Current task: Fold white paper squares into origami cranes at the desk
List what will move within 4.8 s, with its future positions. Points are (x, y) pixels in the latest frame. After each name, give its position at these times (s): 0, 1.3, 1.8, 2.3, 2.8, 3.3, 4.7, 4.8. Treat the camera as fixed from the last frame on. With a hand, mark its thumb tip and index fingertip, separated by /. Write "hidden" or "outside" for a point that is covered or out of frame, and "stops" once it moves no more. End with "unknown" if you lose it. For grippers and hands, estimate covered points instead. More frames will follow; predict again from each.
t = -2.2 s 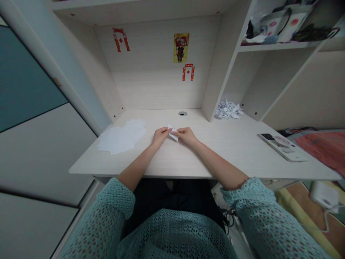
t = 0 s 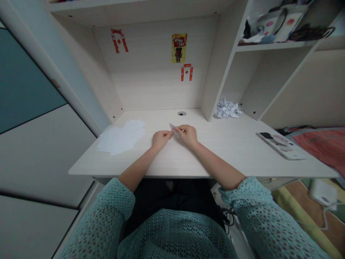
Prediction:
left hand: (173, 131)/(173, 136) (167, 127)/(169, 131) (168, 127)/(170, 129) (167, 127)/(169, 131) (168, 127)/(170, 127) (172, 129)/(168, 121) (173, 129)/(173, 126) (173, 129)/(173, 125)
right hand: (175, 128)/(175, 129) (175, 131)/(173, 123) (176, 131)/(172, 130) (176, 132)/(170, 134) (175, 130)/(173, 130) (172, 132)/(173, 132) (179, 126)/(177, 124) (178, 127)/(176, 122)

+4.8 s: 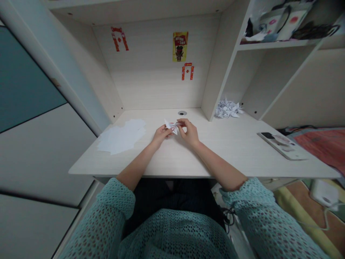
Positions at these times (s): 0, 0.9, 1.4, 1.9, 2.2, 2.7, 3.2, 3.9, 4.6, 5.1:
right hand: (179, 127)/(177, 121) (179, 129)/(175, 127) (178, 128)/(176, 126) (178, 127)/(177, 126) (178, 126)/(178, 127) (177, 127)/(179, 129) (179, 127)/(179, 127) (176, 127)/(174, 119) stops

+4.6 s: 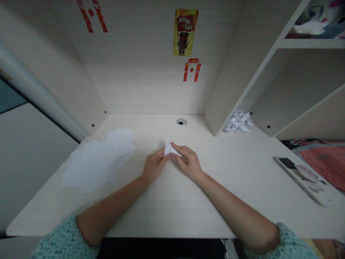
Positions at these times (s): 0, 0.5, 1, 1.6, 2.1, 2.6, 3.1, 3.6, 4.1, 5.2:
white folded origami paper: (170, 150) (170, 149) (171, 149) (170, 149) (169, 148) (169, 149) (168, 150) (167, 150) (170, 152) (169, 158)
right hand: (174, 155)/(171, 144) (174, 155)/(172, 144) (176, 155)/(171, 144) (175, 155)/(171, 144) (177, 155)/(171, 144) (175, 157)/(170, 145) (173, 160)/(170, 144) (173, 158)/(172, 146) (172, 159)/(171, 157) (171, 161)/(170, 147)

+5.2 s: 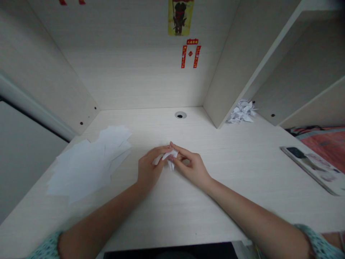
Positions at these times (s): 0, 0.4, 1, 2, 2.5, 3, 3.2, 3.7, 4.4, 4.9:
white folded origami paper: (169, 156) (170, 161) (171, 153) (173, 148) (174, 156) (173, 154) (173, 154) (174, 155) (172, 154) (172, 153)
left hand: (168, 156)/(172, 150) (169, 159)/(176, 158) (174, 166)/(180, 164) (171, 150)/(171, 135) (172, 158)/(173, 146) (171, 157)/(172, 148) (170, 157)/(171, 148) (173, 158)/(171, 145) (171, 155)/(170, 144) (170, 155)/(169, 144)
right hand: (172, 159)/(170, 143) (172, 159)/(168, 152) (174, 157)/(170, 148) (175, 148)/(171, 142) (177, 157)/(172, 152) (177, 157)/(174, 152) (177, 158)/(176, 154) (175, 163)/(167, 154) (175, 160)/(168, 151) (176, 157)/(176, 154)

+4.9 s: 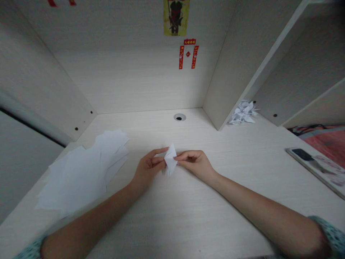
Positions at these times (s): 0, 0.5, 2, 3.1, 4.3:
white folded origami paper: (171, 159) (171, 159) (172, 159) (174, 166) (172, 172)
left hand: (169, 162)/(168, 149) (169, 162)/(169, 156) (171, 160)/(169, 154) (172, 162)/(170, 158) (172, 163)/(172, 162)
right hand: (176, 164)/(176, 160) (176, 164)/(177, 161) (177, 159)/(176, 153) (176, 162)/(172, 157) (170, 174)/(173, 173)

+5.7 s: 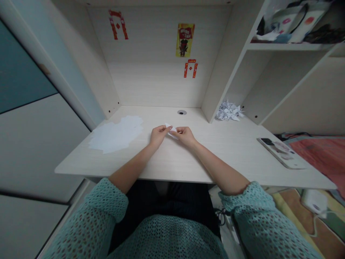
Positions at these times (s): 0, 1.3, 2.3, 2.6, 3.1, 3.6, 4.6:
left hand: (172, 127)/(170, 132) (168, 125)/(166, 131) (164, 123)/(161, 132) (164, 123)/(163, 130) (171, 127)/(167, 121) (170, 127)/(166, 120) (170, 128)/(170, 126)
right hand: (171, 132)/(176, 137) (169, 133)/(171, 138) (169, 133)/(172, 137) (169, 134)/(170, 138) (174, 129)/(177, 123) (172, 130)/(171, 123) (171, 134)/(170, 126)

